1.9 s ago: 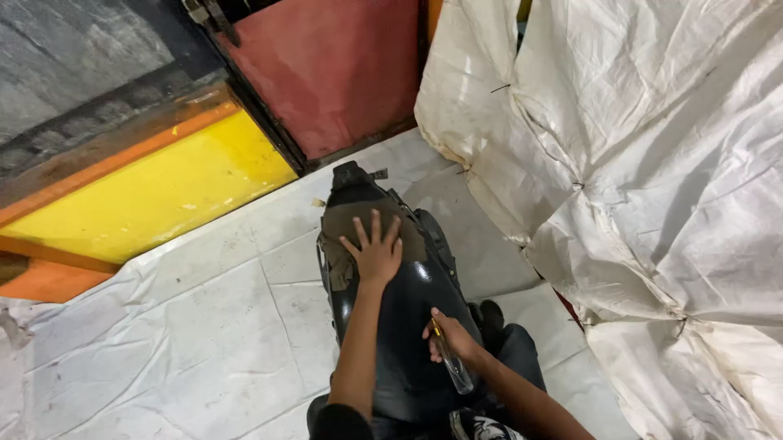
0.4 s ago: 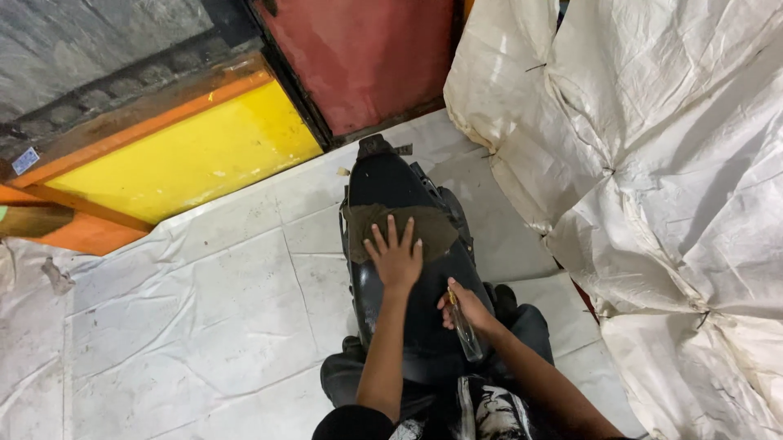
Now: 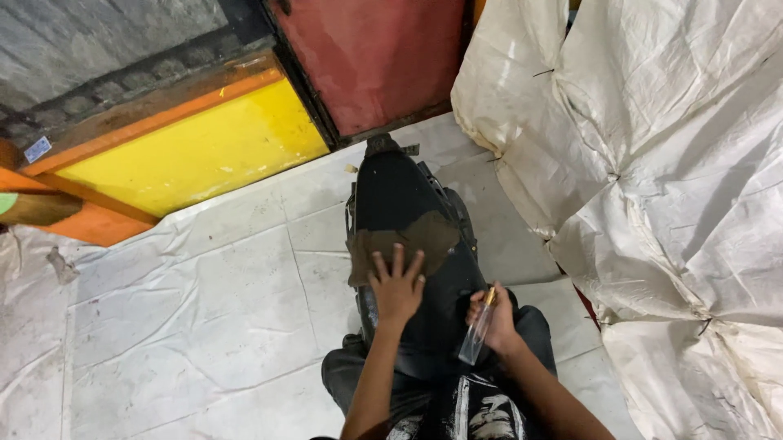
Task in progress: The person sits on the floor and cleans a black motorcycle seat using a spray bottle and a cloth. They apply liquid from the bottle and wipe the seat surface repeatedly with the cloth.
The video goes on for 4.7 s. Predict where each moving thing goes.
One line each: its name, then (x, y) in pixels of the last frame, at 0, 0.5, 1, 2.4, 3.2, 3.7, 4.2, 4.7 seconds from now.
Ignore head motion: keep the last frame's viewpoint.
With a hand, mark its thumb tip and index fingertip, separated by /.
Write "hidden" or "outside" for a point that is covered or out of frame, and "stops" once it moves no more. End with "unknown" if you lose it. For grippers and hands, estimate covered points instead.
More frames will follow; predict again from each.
brown cloth: (401, 248) (403, 285) (410, 300) (406, 288) (414, 251) (402, 230) (395, 227) (389, 227)
clear spray bottle with gold top: (477, 328) (494, 289) (502, 297) (493, 321) (474, 357) (467, 352) (471, 359) (474, 365)
left hand: (423, 278)/(422, 254) (432, 318)/(431, 291) (428, 312)/(421, 288) (426, 275)/(408, 252) (426, 253)/(410, 247) (425, 252)/(428, 225) (406, 228)/(402, 205) (413, 237)/(407, 212)
right hand: (495, 279)/(474, 297) (502, 243)/(483, 262) (502, 257)/(493, 272) (499, 275)/(486, 292) (435, 323)/(443, 347) (434, 323)/(439, 348) (431, 325)/(439, 352) (434, 328)/(441, 359)

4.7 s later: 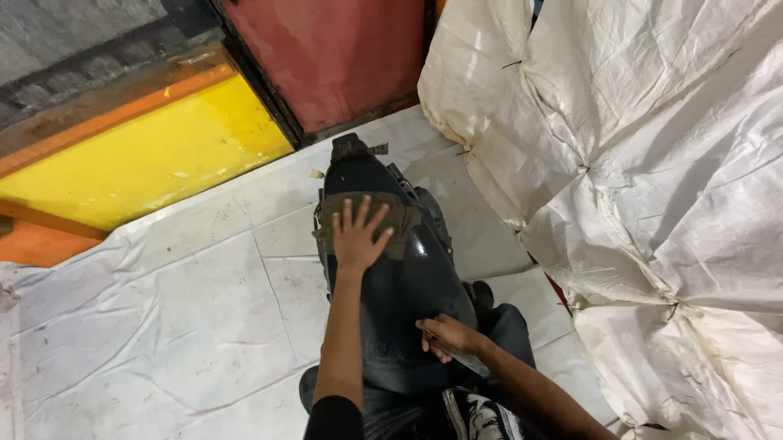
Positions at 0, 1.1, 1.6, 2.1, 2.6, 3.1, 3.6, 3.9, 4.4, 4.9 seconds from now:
brown cloth: (367, 222) (368, 203) (364, 200) (365, 190) (368, 197) (385, 218) (379, 225) (390, 227) (398, 232) (383, 230)
left hand: (392, 231)/(384, 206) (388, 198)/(372, 176) (397, 216)/(392, 191) (382, 190)/(361, 165) (423, 227)/(406, 192) (413, 243)/(389, 205) (419, 242)/(403, 216) (396, 228)/(384, 204) (424, 260)/(426, 233) (401, 242)/(394, 216)

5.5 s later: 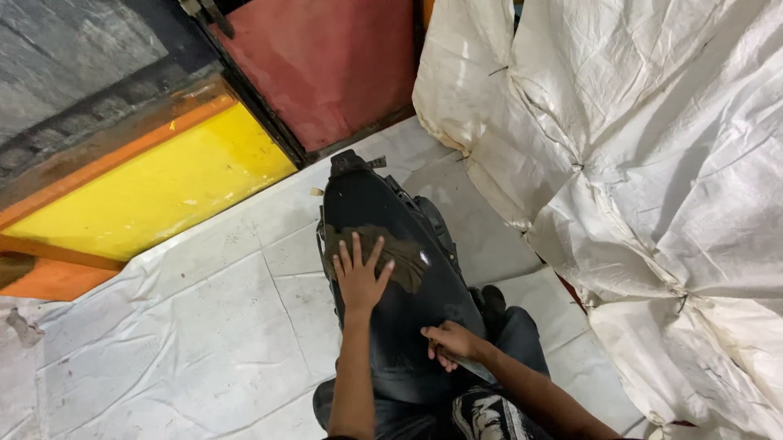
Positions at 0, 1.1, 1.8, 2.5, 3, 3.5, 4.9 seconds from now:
left hand: (393, 263)/(380, 238) (411, 272)/(401, 245) (429, 280)/(433, 260) (422, 285)/(423, 260) (388, 253)/(378, 233) (421, 272)/(413, 242) (414, 270)/(412, 247)
right hand: (422, 329)/(434, 360) (425, 328)/(436, 361) (426, 329)/(437, 361) (428, 323)/(439, 354) (429, 323)/(438, 353) (430, 316)/(437, 346) (435, 312)/(438, 343)

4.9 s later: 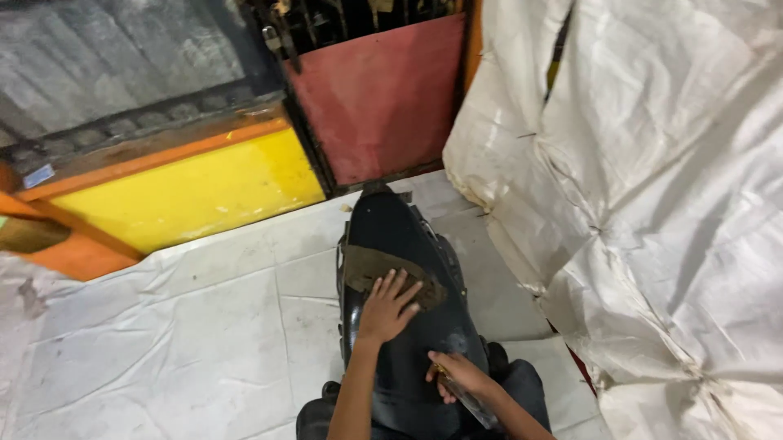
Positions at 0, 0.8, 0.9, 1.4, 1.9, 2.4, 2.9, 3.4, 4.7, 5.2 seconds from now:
brown cloth: (391, 275) (395, 298) (394, 299) (386, 293) (382, 275) (378, 281) (386, 286) (386, 276) (378, 255) (376, 251)
clear spray bottle with gold top: (466, 398) (473, 304) (473, 308) (488, 263) (452, 354) (446, 385) stops
left hand: (417, 306)/(419, 283) (370, 330)/(372, 290) (353, 324)/(358, 297) (306, 295)/(316, 291) (411, 286)/(408, 269) (406, 305)/(402, 287) (405, 280)/(396, 266) (408, 266)/(401, 252) (400, 253)/(392, 229) (413, 267)/(414, 245)
right hand: (431, 351)/(431, 384) (444, 287)/(442, 286) (449, 285)/(446, 284) (461, 255)/(456, 252) (431, 313)/(425, 315) (424, 347)/(421, 348) stops

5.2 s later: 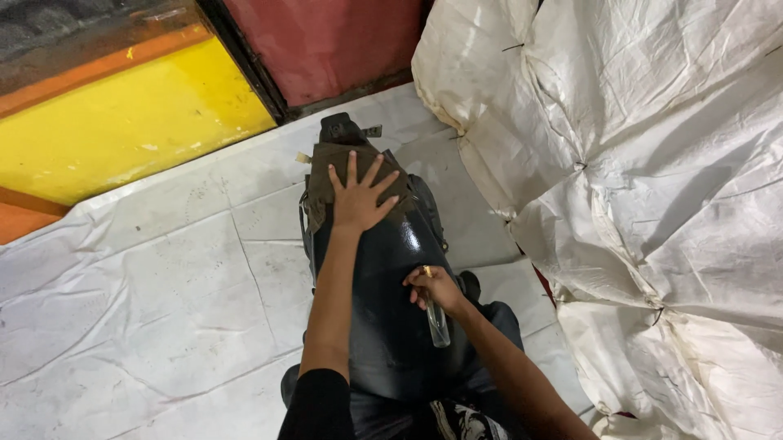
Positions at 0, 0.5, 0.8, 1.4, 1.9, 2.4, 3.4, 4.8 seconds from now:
brown cloth: (355, 181) (348, 173) (354, 172) (362, 184) (367, 188) (367, 193) (362, 200) (369, 202)
left hand: (397, 198)/(397, 174) (389, 173)/(371, 146) (386, 176)/(370, 150) (387, 204)/(368, 174) (411, 219)/(405, 188) (400, 200)/(384, 172) (389, 209)/(377, 178) (413, 224)/(411, 194)

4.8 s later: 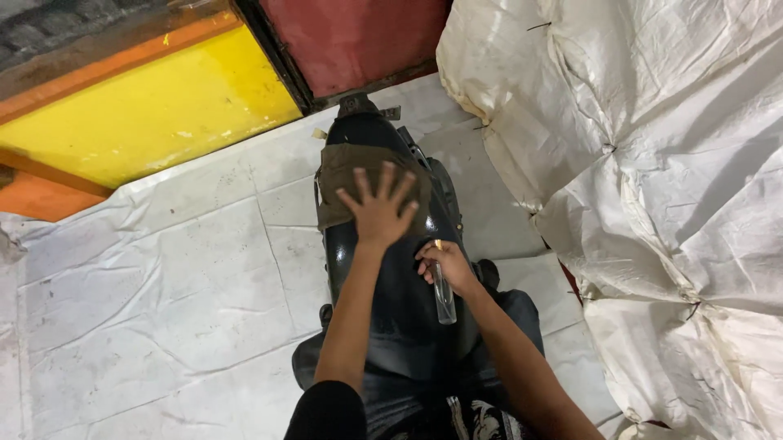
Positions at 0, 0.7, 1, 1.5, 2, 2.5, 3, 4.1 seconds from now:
brown cloth: (372, 183) (375, 191) (378, 195) (373, 201) (379, 204) (381, 203) (386, 191) (389, 175)
clear spray bottle with gold top: (443, 286) (441, 287) (444, 286) (444, 287) (444, 287) (446, 287) (441, 282) (464, 252)
left hand: (416, 206)/(414, 175) (414, 211)/(413, 184) (420, 221)/(420, 191) (394, 209)/(388, 179) (425, 236)/(428, 208) (412, 208)/(407, 181) (437, 220)/(443, 195) (408, 180)/(385, 160)
right hand: (424, 252)/(421, 254) (423, 253)/(419, 254) (424, 252)/(420, 254) (425, 252)/(421, 255) (425, 253)/(421, 256) (431, 254)/(427, 256) (426, 254)/(422, 253) (435, 246)/(439, 251)

